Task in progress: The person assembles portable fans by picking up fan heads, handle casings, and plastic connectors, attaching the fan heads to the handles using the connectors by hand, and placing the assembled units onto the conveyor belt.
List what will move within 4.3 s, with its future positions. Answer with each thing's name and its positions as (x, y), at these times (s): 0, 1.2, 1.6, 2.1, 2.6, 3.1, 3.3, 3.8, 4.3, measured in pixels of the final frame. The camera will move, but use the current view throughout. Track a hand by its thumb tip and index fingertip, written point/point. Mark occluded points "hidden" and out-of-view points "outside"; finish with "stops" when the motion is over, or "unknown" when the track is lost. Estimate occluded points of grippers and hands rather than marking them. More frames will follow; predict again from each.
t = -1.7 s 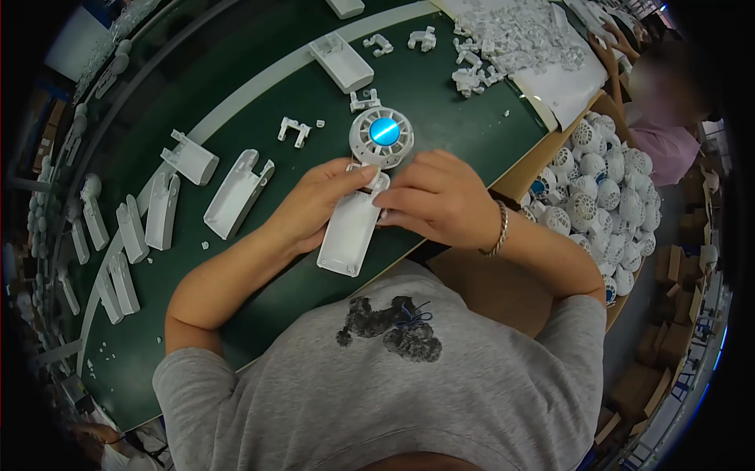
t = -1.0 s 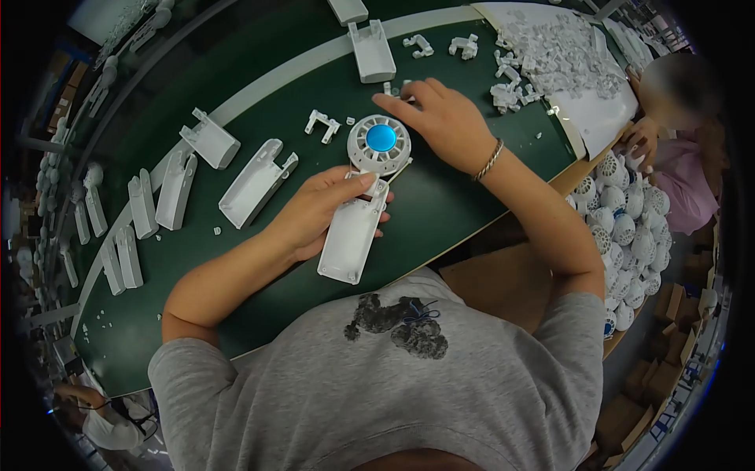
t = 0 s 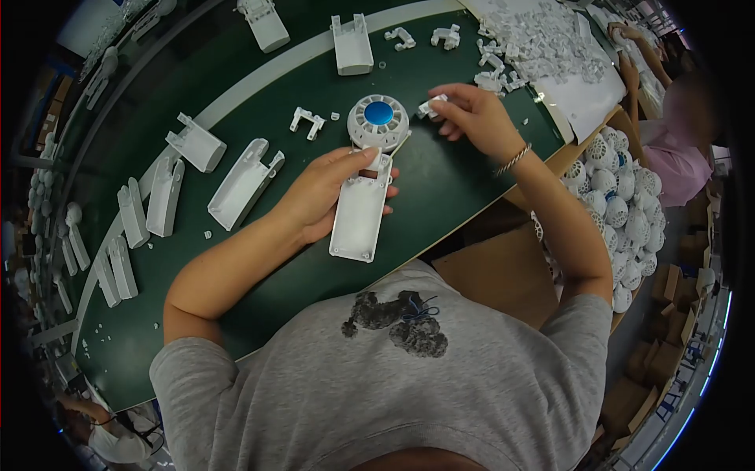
white handle casing: (360, 214) (370, 212) (367, 213) (368, 225) (193, 52) (180, 76) (153, 93) (195, 86) (195, 86)
round white fan head with blue center: (377, 121) (372, 124) (373, 124) (403, 137) hidden hidden hidden (199, 39) (199, 39)
small white plastic connector: (432, 107) (364, 163) (368, 170) (386, 178) hidden hidden hidden hidden hidden
white handle casing: (243, 186) (243, 186) (243, 186) (243, 186) (243, 186) (244, 191) (255, 192) (376, 233) (403, 270)
left hand: (372, 149)/(385, 158) (359, 142)/(385, 150) (368, 159)/(383, 162) (385, 193)/(392, 178) (192, 18)/(198, 20) (178, 47)/(172, 45) (157, 41)/(155, 35) (411, 228)/(426, 219) (442, 268)/(451, 259)
right hand: (436, 108)/(429, 99) (387, 181)/(386, 158) (399, 180)/(397, 154) (402, 163)/(410, 107) (339, 169)/(326, 148) (259, 216)/(237, 207) (275, 219)/(251, 207) (450, 247)/(446, 230) (472, 253)/(476, 244)

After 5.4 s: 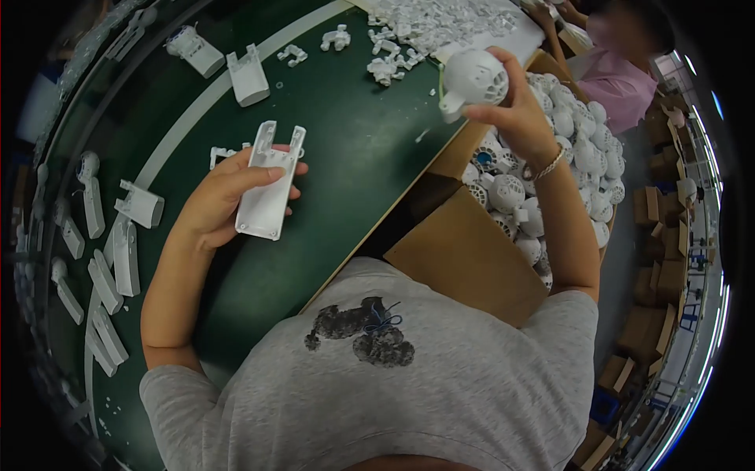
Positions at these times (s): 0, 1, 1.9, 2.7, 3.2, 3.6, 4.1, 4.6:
white handle casing: (268, 188) (263, 234) (278, 268) (259, 225) (267, 228) (268, 233) (263, 236) (264, 244)
round white fan head with blue center: (474, 80) (258, 195) (265, 211) (234, 145) (235, 158) (233, 168) (231, 169) (252, 171)
small white plastic connector: (291, 54) (291, 54) (291, 54) (284, 52) (271, 162) (264, 188) (266, 190) (279, 192)
left hand: (280, 170)/(292, 152) (274, 202)/(291, 190) (304, 220)/(314, 220) (268, 164)/(283, 167) (268, 170)/(288, 168) (254, 170)/(282, 168) (264, 180)/(283, 176) (286, 200)/(293, 191)
right hand: (468, 109)/(479, 55) (357, 184)/(298, 137) (324, 219)/(281, 196) (288, 50)/(298, 47) (290, 171)/(273, 149) (288, 198)/(270, 183) (289, 191)/(282, 168) (289, 182)/(292, 126)

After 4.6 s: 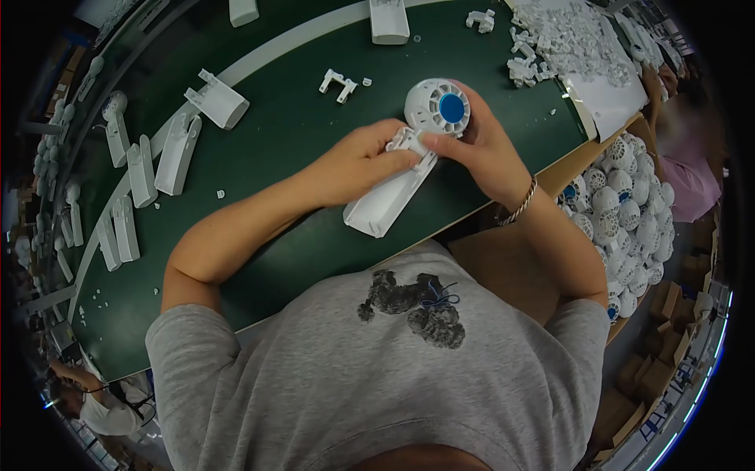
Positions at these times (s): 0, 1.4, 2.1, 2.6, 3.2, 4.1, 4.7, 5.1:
white handle casing: (387, 193) (156, 57) outside stops
round white fan head with blue center: (436, 108) hidden outside stops
white handle casing: (218, 100) (211, 100) (430, 135) (422, 108) (327, 94) (370, 194) (371, 187) (368, 182)
round white fan head with blue center: hidden hidden hidden (630, 146) (492, 134) (455, 111) (414, 93) (421, 96)
left hand: (416, 156)/(419, 150) outside (441, 97)/(458, 108) (426, 61)/(447, 78) (314, 47)/(351, 56) (402, 166)/(418, 159) (400, 122)/(410, 133) (403, 121)/(409, 134)
right hand: (426, 139)/(439, 85) (243, 119)/(234, 110) (573, 157)/(588, 136) (622, 150)/(637, 134) (487, 170)/(482, 125) (447, 144)/(453, 89) (435, 170)/(409, 128) (432, 142)/(433, 135)

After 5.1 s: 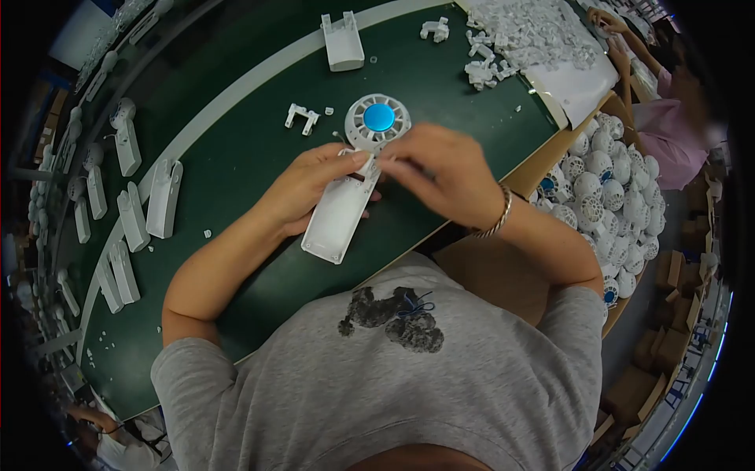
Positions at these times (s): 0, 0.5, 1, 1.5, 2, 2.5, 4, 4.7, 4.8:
white handle casing: (339, 214) (341, 193) (358, 170) (363, 169) (378, 160) (378, 169) (313, 152) (264, 168) (272, 166)
round white fan head with blue center: (377, 124) (370, 106) (409, 78) (435, 72) (415, 83) (405, 90) (328, 51) (260, 76) (263, 77)
small white plastic connector: (302, 117) (302, 117) (302, 117) (302, 117) (302, 117) (302, 117) hidden (340, 103) (340, 103)
left hand: (362, 151)/(373, 162) (349, 125)/(374, 138) (391, 97)/(399, 116) (415, 110)/(414, 120) (407, 111)/(406, 122) (397, 113)/(402, 124) (314, 78)/(338, 86) (252, 101)/(276, 103) (258, 101)/(282, 104)
right hand: (391, 168)/(391, 161) (474, 77)/(480, 57) (453, 95)/(451, 59) (425, 139)/(422, 133) (449, 113)/(436, 92) (452, 31)/(444, 26) (421, 90)/(405, 89) (357, 101)/(346, 103) (350, 102)/(341, 100)

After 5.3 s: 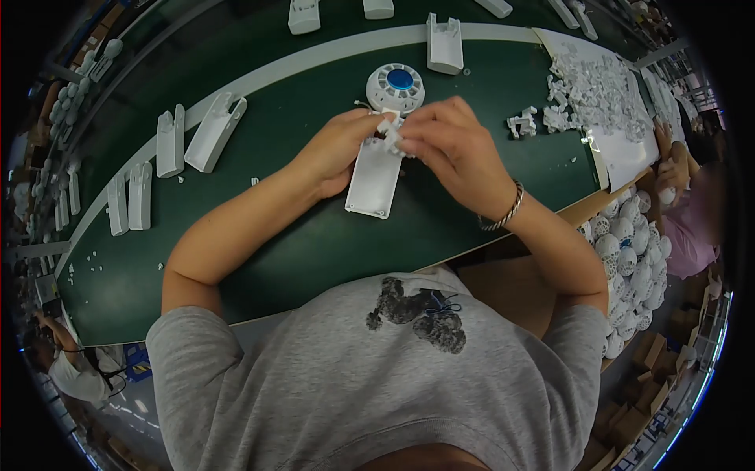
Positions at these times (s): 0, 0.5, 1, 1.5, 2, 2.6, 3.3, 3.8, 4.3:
white handle casing: (375, 174) (369, 176) (376, 176) (372, 156) (317, 10) (241, 50) stops
round white fan head with blue center: (395, 88) (387, 89) (384, 90) (427, 76) outside (252, 13) stops
small white plastic connector: (393, 135) (382, 133) (388, 135) (391, 121) outside hidden hidden hidden hidden
white handle casing: hidden hidden hidden outside outside (438, 9) (489, 123) (457, 108) (412, 108)
round white fan head with blue center: hidden hidden hidden hidden hidden hidden (633, 214) (606, 171) (523, 159)
left hand: (386, 115)/(397, 123) (372, 113)/(394, 122) (385, 129)/(398, 130) (385, 108)/(385, 105) outside outside/(422, 17) (497, 80)/(519, 113) (458, 62)/(483, 87) (414, 64)/(436, 84)
right hand: (407, 153)/(405, 138) (396, 138)/(399, 119) (404, 115)/(422, 74) (411, 115)/(431, 55) (433, 12)/(420, 3) (466, 44)/(462, 31) (613, 232)/(620, 218) (627, 174)/(611, 143) (522, 182)/(521, 139)

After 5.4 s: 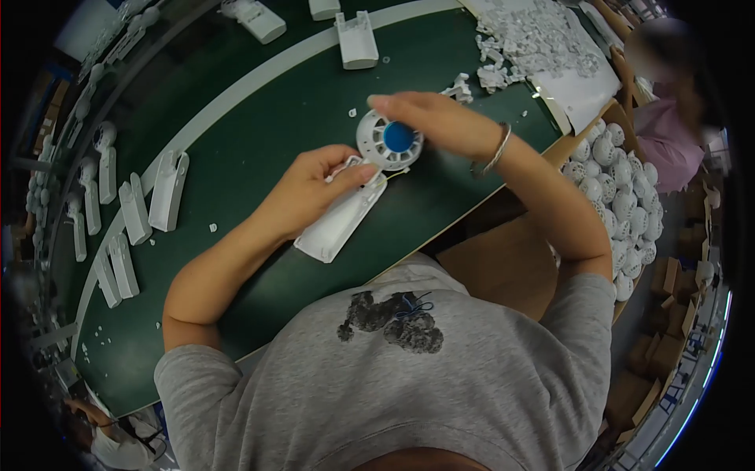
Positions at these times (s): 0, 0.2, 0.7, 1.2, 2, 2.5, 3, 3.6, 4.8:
white handle casing: (340, 218) (348, 220) (326, 177) (335, 156) (339, 158) (347, 154) (347, 158) (350, 161) (271, 90)
round white fan head with blue center: (390, 139) (382, 125) (360, 93) (355, 81) (365, 85) (373, 82) (358, 82) (354, 82) (277, 19)
small white plastic connector: (458, 88) (458, 88) (458, 94) (453, 81) (483, 39) (461, 39) (430, 125) (352, 116) (272, 56)
small white plastic connector: hidden hidden hidden hidden (478, 49) (434, 44) (409, 41) stops
left hand: (372, 173)/(371, 175) (374, 181)/(378, 168) (342, 119)/(348, 129) (346, 102)/(353, 112) (353, 103)/(358, 115) (363, 100)/(367, 112) (355, 105)/(360, 114) (342, 114)/(355, 114) (273, 50)/(283, 49)
right hand: (378, 104)/(379, 118) (369, 179)/(372, 155) (465, 87)/(457, 74) (460, 80)/(455, 70) (484, 25)/(484, 31) (467, 40)/(463, 26) (446, 136)/(431, 118) (366, 127)/(352, 109) (400, 73)/(401, 44)

